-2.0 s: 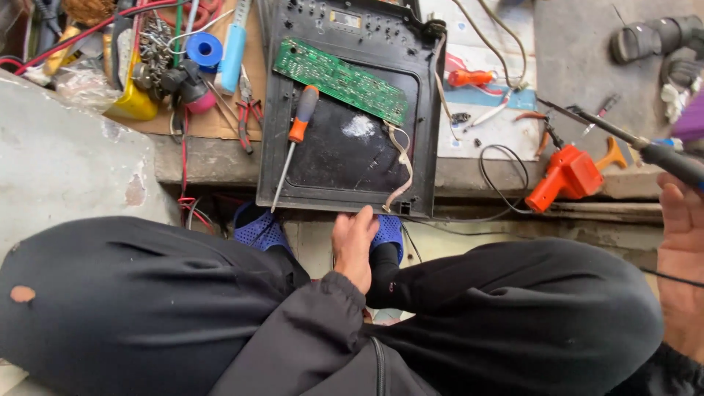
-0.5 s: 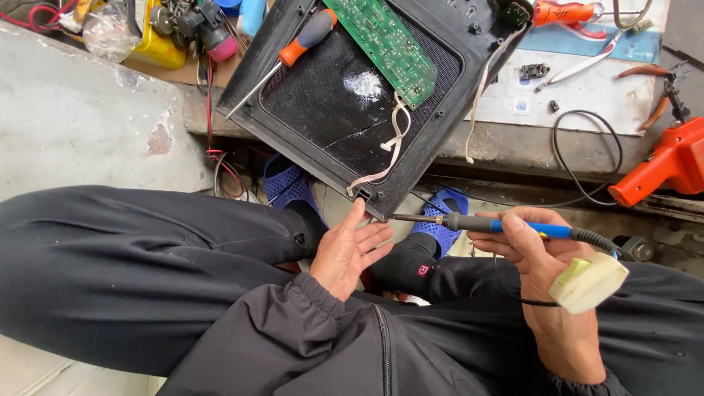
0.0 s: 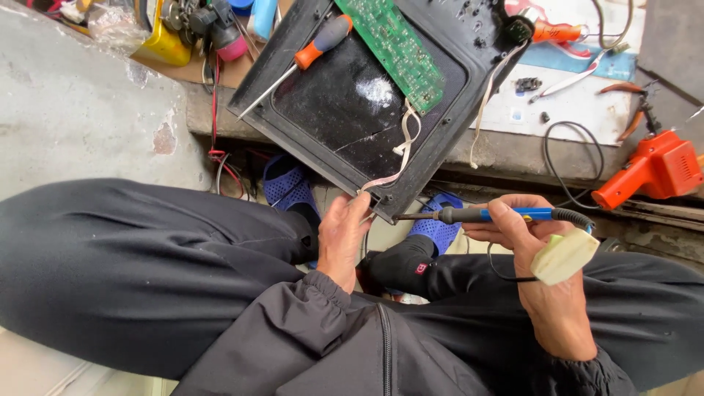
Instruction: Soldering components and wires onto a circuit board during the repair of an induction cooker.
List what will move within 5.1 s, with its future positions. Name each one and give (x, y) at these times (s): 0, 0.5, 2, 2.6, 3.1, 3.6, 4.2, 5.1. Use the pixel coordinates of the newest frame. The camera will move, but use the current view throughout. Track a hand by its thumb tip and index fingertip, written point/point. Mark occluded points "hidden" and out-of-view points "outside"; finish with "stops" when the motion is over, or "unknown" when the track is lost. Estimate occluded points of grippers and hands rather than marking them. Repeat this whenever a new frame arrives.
blue-handled soldering iron: (495, 215) (637, 195) outside outside (612, 180) (595, 192) (535, 201) (490, 185)
black induction cooker top cover: (377, 79) (375, 48) (416, 28) (416, 28) (391, 47) (388, 47) (394, 51) (381, 51)
left hand: (362, 195)/(368, 194) (359, 168)/(367, 176) (533, 122)/(539, 119) (526, 95)/(520, 93) (411, 191)/(408, 190) (410, 182)/(404, 186) (394, 199)/(389, 195) (410, 188)/(404, 194)
right hand: (496, 199)/(488, 215) (667, 191)/(660, 195) outside unknown

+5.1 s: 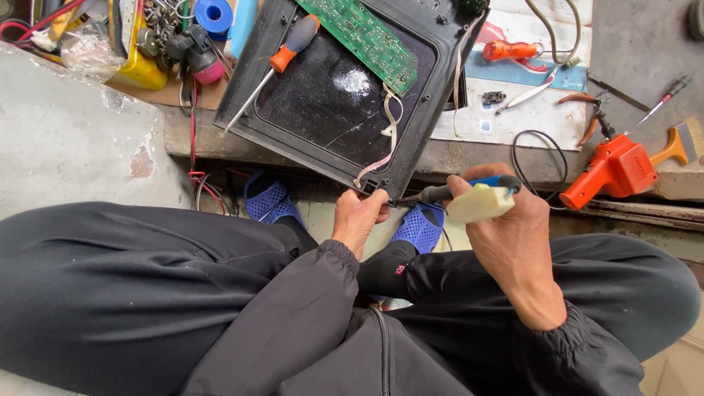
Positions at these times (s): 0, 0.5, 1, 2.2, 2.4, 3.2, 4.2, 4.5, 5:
blue-handled soldering iron: (456, 189) (453, 187) (440, 187) (439, 186) (441, 184) (498, 168) (520, 193) (544, 193) (480, 121)
black induction cooker top cover: (350, 68) (351, 69) (352, 68) (351, 69) (353, 67) (374, 74) (375, 68) (380, 66) (368, 67)
left hand: (385, 197)/(380, 203) (385, 201)/(382, 198) (383, 198)/(382, 200) (379, 201)/(378, 204) (381, 200)/(381, 205) (417, 194)/(417, 205) (427, 187)/(420, 189) (419, 190)/(414, 206) (279, 15)/(262, 20)
right hand: (452, 183)/(459, 190) (448, 176)/(455, 177) (448, 169)/(452, 178) (444, 170)/(448, 177) (449, 169)/(452, 176) (497, 176)/(501, 174) (537, 185)/(537, 189) (570, 185)/(561, 186) (469, 128)/(459, 133)

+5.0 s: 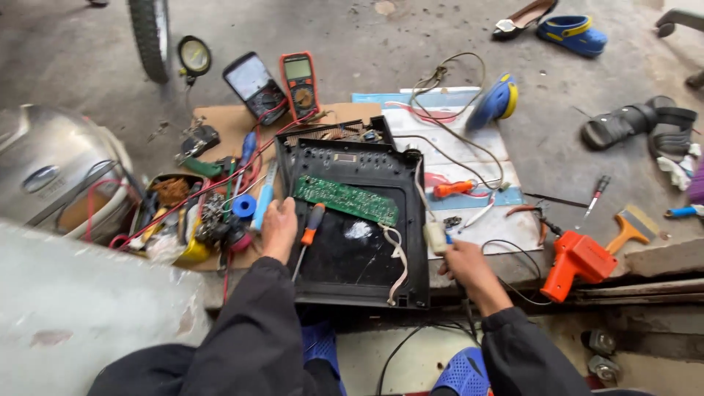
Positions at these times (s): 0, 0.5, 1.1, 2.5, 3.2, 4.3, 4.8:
blue-handled soldering iron: (449, 240) (437, 239) (470, 245) (667, 297) (694, 373) hidden hidden
black induction cooker top cover: (354, 218) (361, 218) (393, 224) (409, 185) stops
left hand: (290, 198)/(280, 200) (299, 192)/(284, 193) (326, 197)/(322, 193) (509, 268)/(505, 263) (657, 308)/(658, 313) unknown
right hand: (441, 247)/(437, 252) (426, 243)/(423, 249) (466, 251)/(461, 253) (650, 291)/(656, 274) (667, 370)/(685, 350) unknown

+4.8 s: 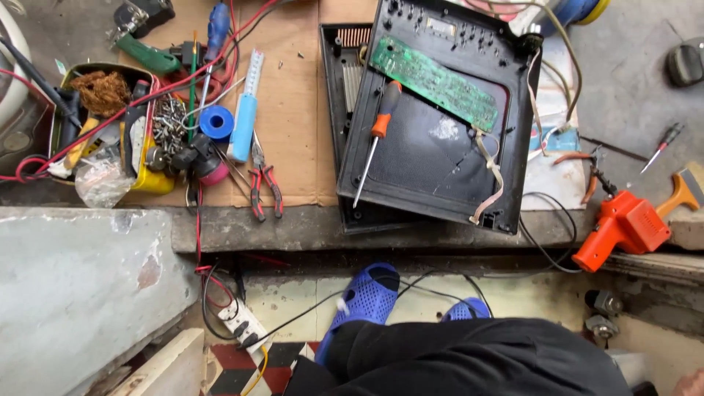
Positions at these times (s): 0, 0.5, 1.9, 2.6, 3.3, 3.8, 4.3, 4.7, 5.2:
blue-handled soldering iron: hidden hidden (618, 274) (603, 271) (582, 264) (576, 253) (578, 247) (556, 281) (503, 282)
black induction cooker top cover: (440, 117) (440, 117) (437, 112) (439, 118) (443, 123) (440, 125) (442, 124) (440, 127) (427, 138)

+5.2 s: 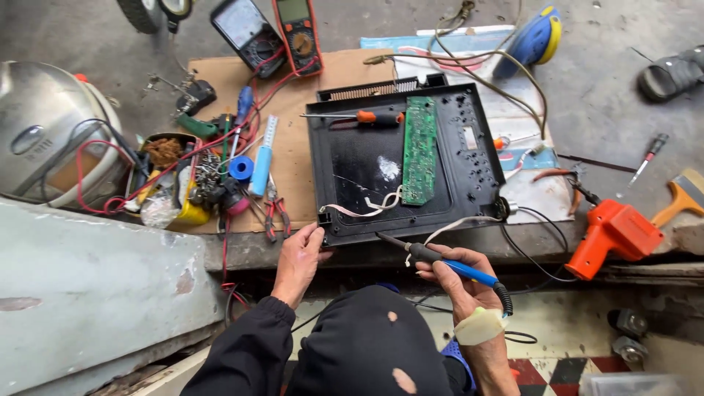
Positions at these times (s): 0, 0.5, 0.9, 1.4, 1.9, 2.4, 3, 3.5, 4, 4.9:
blue-handled soldering iron: (449, 264) (441, 249) (462, 281) (421, 245) (435, 255) (442, 225) (528, 214) (533, 205) (569, 229) (642, 277)
black induction cooker top cover: (401, 163) (403, 163) (403, 163) (403, 163) (403, 163) (403, 163) (396, 159) (408, 164) (444, 171) (517, 189)
left hand: (321, 229)/(331, 233) (257, 236)/(286, 231) (458, 331)/(464, 340) (447, 255)/(453, 262) (456, 259)/(481, 285) (302, 220)/(296, 214) (318, 221)/(318, 206) (319, 222)/(312, 204) (351, 216)/(342, 199) (418, 205)/(416, 186)
right hand: (438, 265)/(443, 258) (430, 257)/(435, 238) (447, 289)/(441, 268) (483, 350)/(470, 342) unknown

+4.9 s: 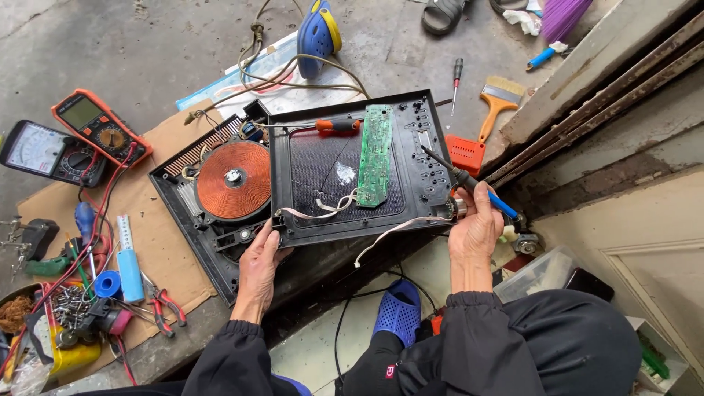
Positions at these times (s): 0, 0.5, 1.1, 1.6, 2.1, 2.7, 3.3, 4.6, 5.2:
blue-handled soldering iron: (480, 191) (493, 193) (338, 233) (322, 226) (312, 218) stops
black induction cooker top cover: (361, 168) (362, 166) (360, 163) (353, 163) (341, 161) (342, 159) (349, 161) stops
left hand: (274, 233)/(269, 216) (268, 234)/(273, 220) (271, 248)/(271, 235) (275, 251)/(269, 239) (271, 253)/(272, 245) stops
right hand: (481, 185)/(482, 185) (484, 183)/(489, 187) (319, 231)/(321, 226) (307, 230)/(313, 219) (304, 226)/(306, 215) (304, 224)/(308, 215) (299, 222)/(308, 215) stops

